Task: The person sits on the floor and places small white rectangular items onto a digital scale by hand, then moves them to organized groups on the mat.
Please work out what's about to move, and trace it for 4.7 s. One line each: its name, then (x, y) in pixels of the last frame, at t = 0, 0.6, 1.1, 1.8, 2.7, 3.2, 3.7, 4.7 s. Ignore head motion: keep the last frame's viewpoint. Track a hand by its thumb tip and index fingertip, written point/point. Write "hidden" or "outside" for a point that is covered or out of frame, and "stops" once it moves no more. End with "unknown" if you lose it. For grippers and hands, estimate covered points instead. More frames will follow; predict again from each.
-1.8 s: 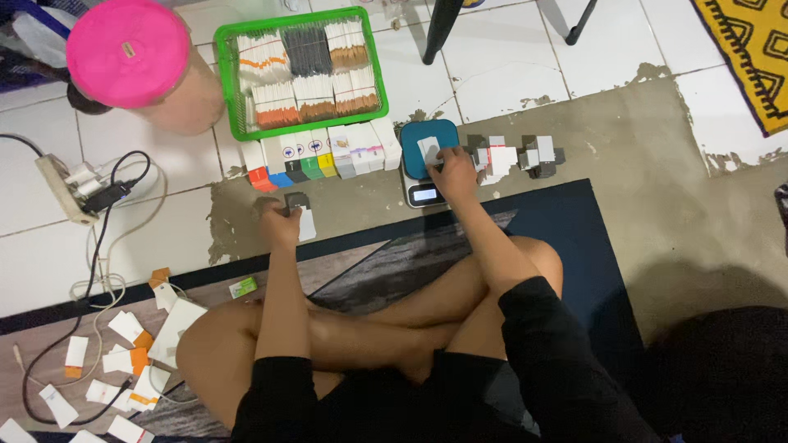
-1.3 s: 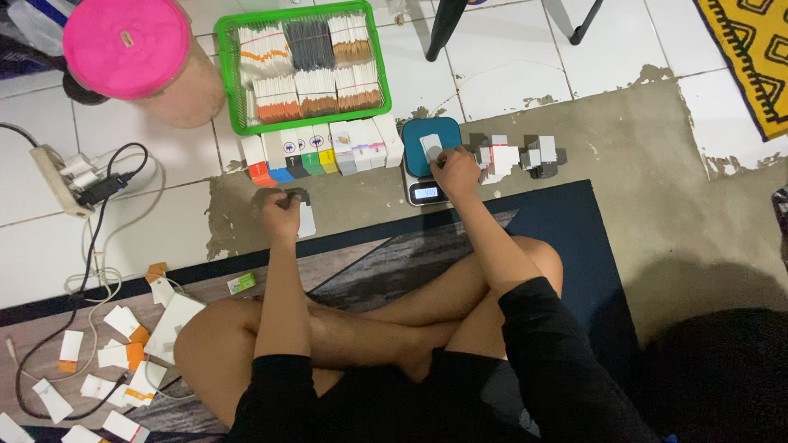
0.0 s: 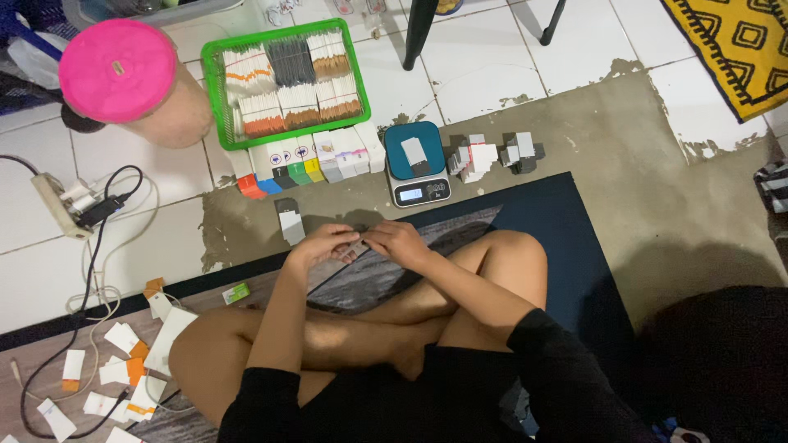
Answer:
small bundle of white cards with gray ends: (415, 155) (414, 151) (400, 177) (361, 239) (362, 240) (358, 241) (393, 240) (516, 196)
left hand: (361, 237)/(361, 238) (290, 212)/(280, 212) (299, 203)/(288, 193) (350, 241)/(350, 239) (354, 236)/(352, 239) (349, 219)/(343, 234) (388, 237)/(388, 232) (497, 222)/(474, 200)
right hand: (365, 237)/(362, 237) (401, 176)/(412, 150) (406, 193)/(402, 185) (373, 238)/(370, 230) (374, 240)/(370, 235) (371, 233)/(375, 235) (402, 239)/(398, 227) (535, 197)/(533, 192)

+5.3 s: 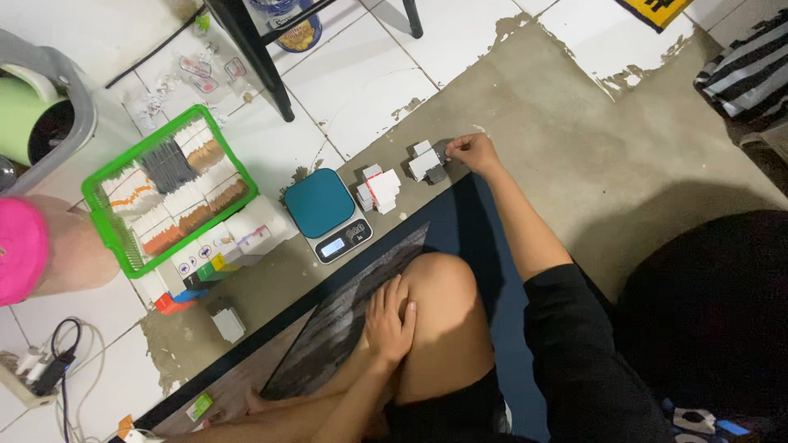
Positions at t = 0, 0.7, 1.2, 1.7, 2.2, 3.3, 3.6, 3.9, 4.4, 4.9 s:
white card packet with gray end: hidden hidden (219, 315) (220, 310) (213, 307) (314, 316) (315, 309) (309, 299) (319, 214) (316, 214)
left hand: (414, 302)/(400, 276) (388, 295)/(391, 291) (234, 320)/(205, 334) (217, 328)/(213, 335) (214, 323)/(205, 320) (293, 342)/(293, 333) (293, 333)/(293, 329) (283, 320)/(283, 315) (217, 336)/(215, 351) (222, 329)/(214, 345)
right hand: (448, 150)/(448, 149) (431, 179)/(425, 176) (331, 328)/(322, 319) (323, 344)/(318, 331) (329, 343)/(324, 333) (319, 325)/(313, 317) (318, 314)/(314, 308) (312, 306)/(311, 298) (328, 240)/(342, 228) (326, 248)/(330, 249)

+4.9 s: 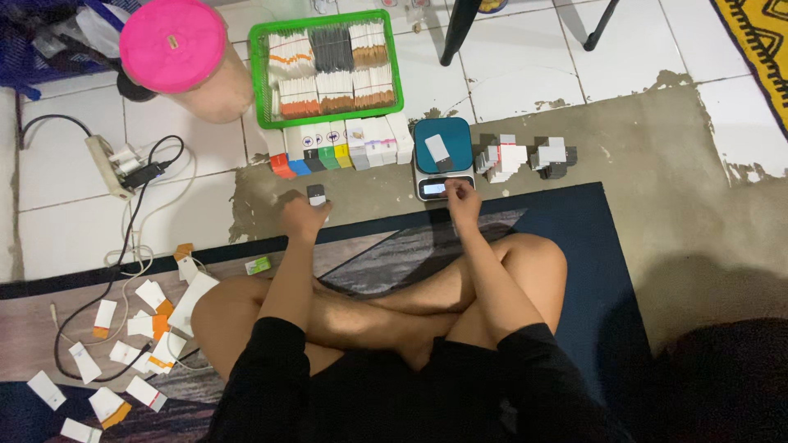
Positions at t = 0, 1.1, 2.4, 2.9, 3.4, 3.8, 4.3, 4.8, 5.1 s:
stack of white cards with gray ends: (318, 202) (358, 213) (337, 195) (337, 188) (369, 204) (377, 208) (351, 191) (320, 192) (318, 206)
white card with gray end: hidden hidden hidden hidden hidden (380, 211) (417, 176) (444, 150) (443, 148)
left hand: (327, 203)/(315, 213) (369, 211)/(355, 199) (341, 183)/(345, 187) (336, 180)/(341, 178) (382, 201)/(373, 194) (387, 211)/(380, 198) (357, 178)/(358, 182) (322, 189)/(318, 188) (323, 201)/(311, 194)
right hand: (447, 180)/(447, 183) (411, 209)/(409, 206) (457, 173)/(461, 173) (454, 155)/(450, 140) (412, 191)/(407, 186) (391, 205)/(396, 196) (426, 176)/(432, 179) (459, 166)/(462, 169) (472, 155)/(467, 158)

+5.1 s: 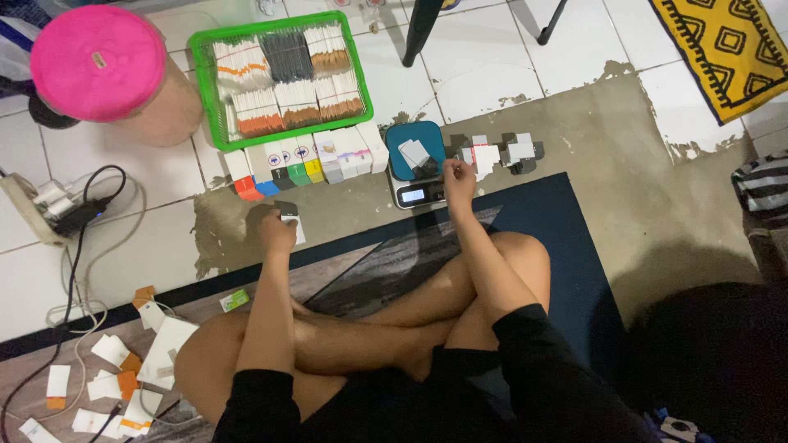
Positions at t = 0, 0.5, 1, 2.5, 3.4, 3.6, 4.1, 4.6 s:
white card packet with gray end: (410, 158) (413, 157) (403, 171) (374, 246) (371, 247) (371, 246) (372, 240) (364, 234)
left hand: (296, 222)/(282, 215) (302, 221)/(275, 217) (305, 225)/(265, 206) (365, 245)/(362, 247) (361, 253)/(361, 247) (361, 252)/(361, 248) (359, 247)/(359, 245) (366, 234)/(363, 238)
right hand: (449, 162)/(443, 164) (409, 163)/(427, 142) (398, 183)/(408, 162) (386, 251)/(384, 242) (384, 245)/(385, 243) (384, 243)/(386, 242) (392, 245)/(390, 240) (383, 241)/(388, 240)

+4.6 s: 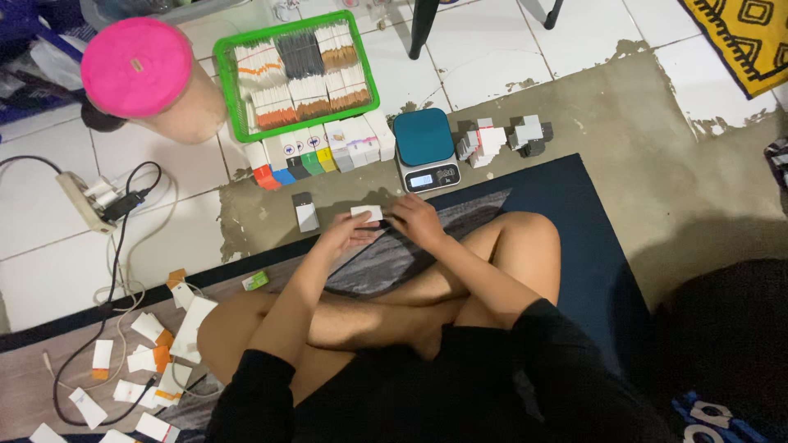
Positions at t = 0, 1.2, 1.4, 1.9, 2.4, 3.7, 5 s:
white card packet with gray end: (372, 214) (506, 195) (541, 151) (542, 128) stops
stack of white cards with gray ends: (305, 212) (305, 212) (305, 212) (305, 212) (305, 212) (294, 204) (379, 229)
left hand: (372, 212)/(371, 218) (514, 185)/(515, 182) (500, 183)/(486, 166) (382, 222)/(375, 220) (308, 195)/(311, 202) (302, 208)/(291, 210) (381, 230)/(382, 229)
right hand: (387, 216)/(392, 215) (523, 204)/(521, 196) (555, 165)/(554, 163) (555, 135)/(551, 139) (548, 175)/(545, 174) (521, 210)/(520, 208) (442, 175)/(445, 177)

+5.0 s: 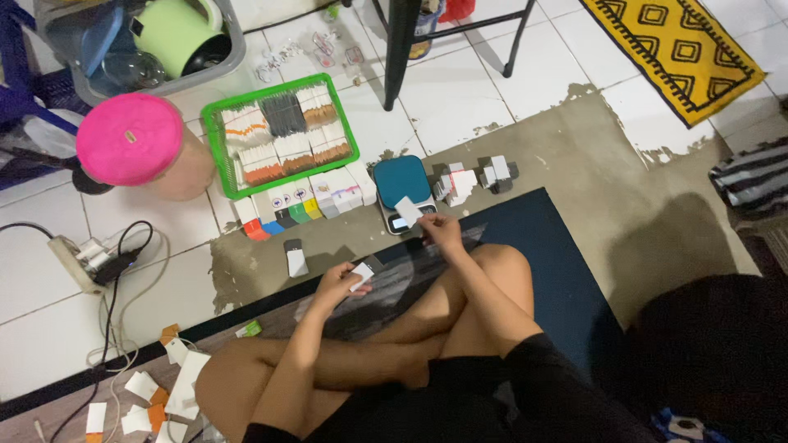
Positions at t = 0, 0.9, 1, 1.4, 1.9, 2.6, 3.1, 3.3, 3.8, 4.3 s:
stack of white cards with gray ends: (362, 273) (367, 272) (368, 273) (364, 271) (346, 259) (347, 258) (354, 266) (355, 265) (343, 259) (345, 258)
white card with gray end: (411, 213) (401, 184) (401, 184) (401, 184) (401, 184) hidden hidden hidden hidden hidden
white card with gray end: hidden hidden hidden (369, 273) (402, 225) (402, 183) (402, 184) (402, 184) (402, 184) hidden
white card with gray end: hidden hidden hidden hidden hidden hidden (361, 271) (363, 269) (410, 216) (403, 184)
left hand: (363, 277)/(364, 275) (367, 272)/(366, 266) (373, 275)/(368, 267) (372, 275)/(361, 264) (347, 255)/(345, 257) (353, 256)/(349, 255) (362, 269)/(349, 260) (364, 262)/(353, 262) (345, 256)/(345, 257) (348, 255)/(347, 255)
right hand: (418, 219)/(421, 220) (375, 267)/(377, 262) (371, 267)/(374, 264) (377, 266)/(381, 259) (413, 224)/(415, 226) (411, 204)/(408, 197) (368, 261)/(374, 254) (373, 262)/(378, 254) (420, 219)/(423, 226) (416, 196)/(420, 197)

